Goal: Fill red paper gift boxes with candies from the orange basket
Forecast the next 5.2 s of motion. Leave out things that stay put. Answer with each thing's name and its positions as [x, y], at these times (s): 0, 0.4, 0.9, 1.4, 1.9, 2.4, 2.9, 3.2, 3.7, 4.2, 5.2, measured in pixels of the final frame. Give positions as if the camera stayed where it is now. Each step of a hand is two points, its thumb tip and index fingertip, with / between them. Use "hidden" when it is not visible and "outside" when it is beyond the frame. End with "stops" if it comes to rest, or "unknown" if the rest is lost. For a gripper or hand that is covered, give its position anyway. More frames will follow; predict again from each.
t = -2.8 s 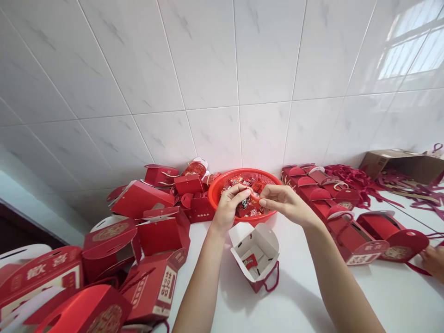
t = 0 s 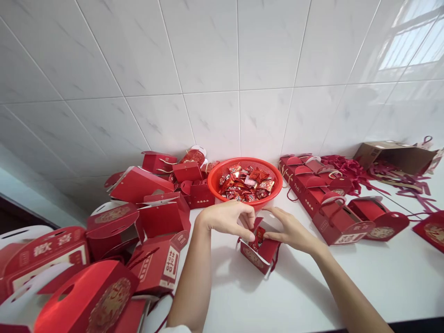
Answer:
red gift box with round gold emblem: [259, 248] [261, 244] [262, 246] [262, 246] [262, 244] [268, 238] [264, 229] [266, 224] [270, 226] [289, 235] [370, 256]
left hand: [255, 241]/[252, 231] [259, 243]/[255, 229] [256, 236]/[260, 224] [256, 238]/[256, 227] [257, 239]/[253, 226] [253, 226]/[255, 219] [258, 201]/[251, 194] [263, 193]/[261, 188] [274, 205]/[276, 195] [279, 221]/[283, 215] [306, 284]/[318, 271]
right hand: [263, 233]/[259, 211] [269, 233]/[263, 222] [271, 235]/[262, 229] [277, 228]/[285, 243] [283, 243]/[289, 246] [289, 225]/[277, 212] [283, 216]/[274, 197] [276, 210]/[271, 200] [271, 204]/[274, 211] [291, 209]/[293, 218] [372, 218]/[374, 227]

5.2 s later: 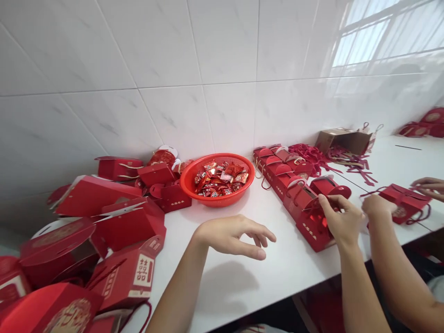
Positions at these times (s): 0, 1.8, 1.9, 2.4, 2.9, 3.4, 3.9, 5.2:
red gift box with round gold emblem: [52, 313] [163, 251] [205, 228] [228, 232] [230, 231] [234, 224] stops
left hand: [267, 258]/[279, 245] [154, 248]/[154, 230] [187, 226]/[189, 211] [217, 205]/[225, 201] [222, 229]/[220, 209] [227, 235]/[221, 203] [202, 198]/[206, 198] [226, 184]/[222, 185]
right hand: [321, 194]/[324, 201] [245, 223]/[243, 225] [246, 215]/[242, 210] [230, 215]/[229, 220] [243, 226]/[234, 211] [245, 220]/[239, 207] [234, 181]/[232, 182] [228, 183]/[222, 180]

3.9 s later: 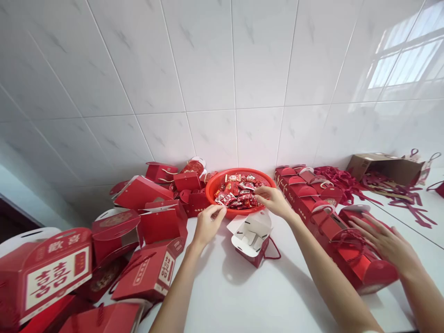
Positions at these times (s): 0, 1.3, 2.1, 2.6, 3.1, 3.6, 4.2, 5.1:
orange-red wrapped candy: hidden hidden hidden hidden [248, 182] [246, 187] [253, 221] hidden
bunch of red and silver wrapped candies: hidden hidden hidden hidden [233, 185] [237, 188] [236, 188] [256, 190]
left hand: [225, 208]/[227, 209] [247, 198]/[242, 198] [240, 213]/[245, 206] [243, 200]/[242, 196] [235, 192]/[236, 187] [237, 195]/[237, 191] [241, 194]/[236, 191] [246, 208]/[254, 193]
right hand: [255, 196]/[253, 197] [248, 197]/[243, 194] unknown

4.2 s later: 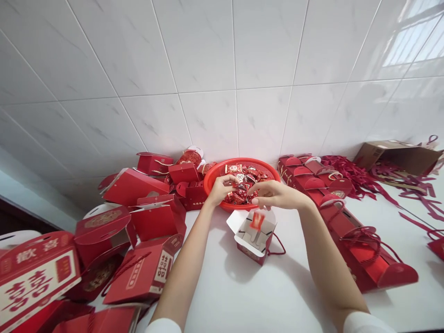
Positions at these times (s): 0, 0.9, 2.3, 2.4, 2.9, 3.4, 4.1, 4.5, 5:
red gift box with round gold emblem: [253, 235] [253, 235] [253, 235] [258, 246] [256, 252] [259, 257] [289, 255] [328, 270] [395, 190]
bunch of red and silver wrapped candies: [237, 182] [261, 185] [257, 247] [257, 247] hidden hidden hidden hidden hidden
left hand: [243, 188]/[238, 185] [248, 202]/[257, 186] [238, 230]/[242, 222] [244, 235]/[249, 227] [253, 235]/[254, 225] [256, 244]/[251, 241] [311, 249]/[313, 218] [376, 291]/[370, 216] [224, 253]/[227, 244]
right hand: [251, 199]/[249, 198] [267, 190]/[265, 189] [271, 238]/[261, 209] [268, 240]/[263, 208] [269, 242]/[260, 236] [281, 245]/[279, 232] [281, 223]/[284, 228] [332, 192]/[324, 205] [397, 155]/[400, 162]

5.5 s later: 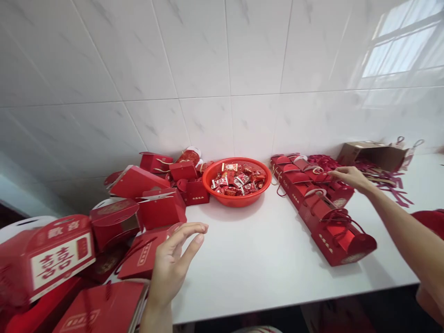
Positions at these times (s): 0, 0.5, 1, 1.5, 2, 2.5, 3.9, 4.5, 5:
red gift box with cream label: [144, 255] [144, 255] [170, 250] [206, 255] [231, 226] [238, 224] [244, 224] stops
left hand: [201, 235]/[203, 232] [159, 242]/[153, 232] [196, 261]/[192, 245] [209, 255]/[211, 247] [224, 214]/[228, 216] [228, 215]/[235, 211] [232, 226]/[230, 204] [236, 197]/[238, 193] [241, 199]/[238, 197]
right hand: [326, 170]/[334, 177] [247, 203]/[244, 200] [193, 226]/[193, 217] [218, 227]/[221, 221] [246, 216]/[248, 217] [256, 214]/[247, 213] [259, 205]/[254, 197] [248, 197]/[240, 188] [247, 197]/[236, 189]

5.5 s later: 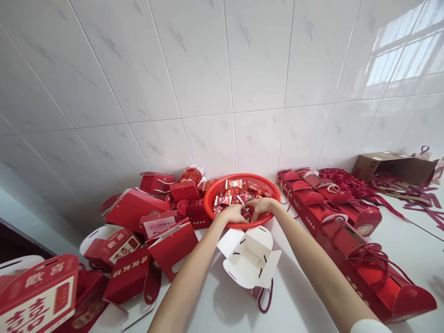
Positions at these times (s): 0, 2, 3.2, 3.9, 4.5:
left hand: [248, 226]/[248, 215] [238, 203]/[234, 190] [243, 201]/[244, 187] [244, 196]/[243, 195] [247, 199]/[243, 200]

